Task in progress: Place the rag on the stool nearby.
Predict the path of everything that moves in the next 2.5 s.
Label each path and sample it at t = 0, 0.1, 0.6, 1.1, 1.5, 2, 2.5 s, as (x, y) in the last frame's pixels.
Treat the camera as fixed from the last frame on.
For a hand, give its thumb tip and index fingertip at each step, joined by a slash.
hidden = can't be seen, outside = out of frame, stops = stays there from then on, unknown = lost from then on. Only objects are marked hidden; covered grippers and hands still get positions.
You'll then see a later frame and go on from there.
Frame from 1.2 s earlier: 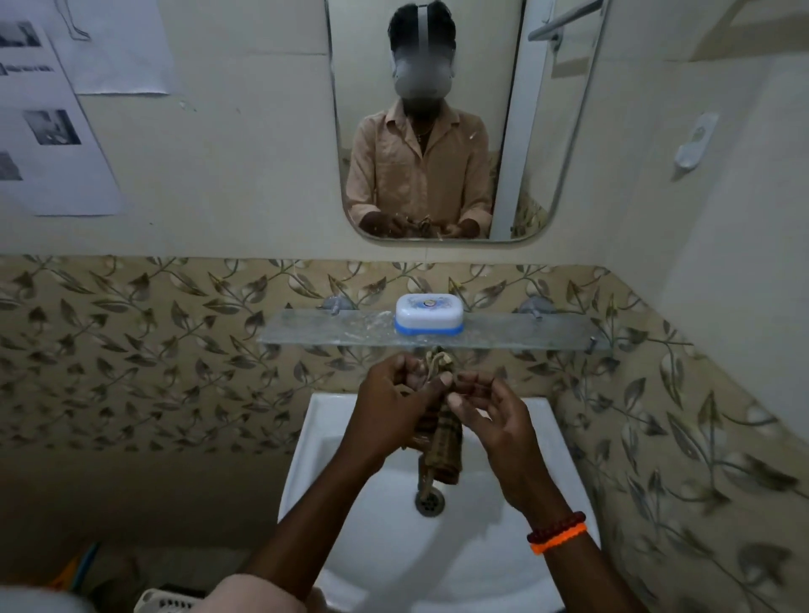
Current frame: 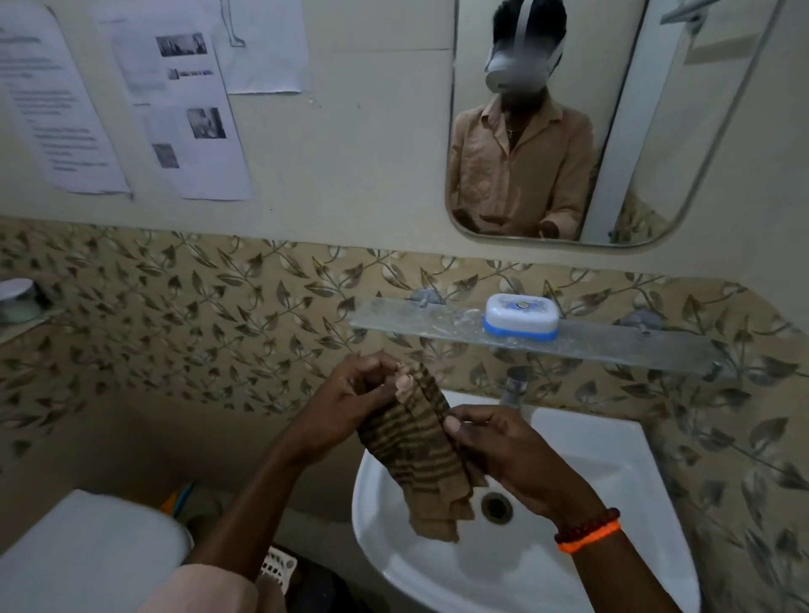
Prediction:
brown checked rag: (421, 452) (403, 457) (329, 459) (224, 492) (175, 592) (193, 602) outside
left hand: (406, 376)/(407, 380) (407, 399)/(411, 398) (314, 402)/(319, 432) (100, 493)/(111, 499) (60, 612)/outside outside outside
right hand: (448, 413)/(430, 421) (424, 400)/(409, 398) (342, 391)/(331, 402) (295, 413)/(275, 431) (229, 540)/(218, 535) (253, 545)/(234, 534) (258, 558)/(239, 569)

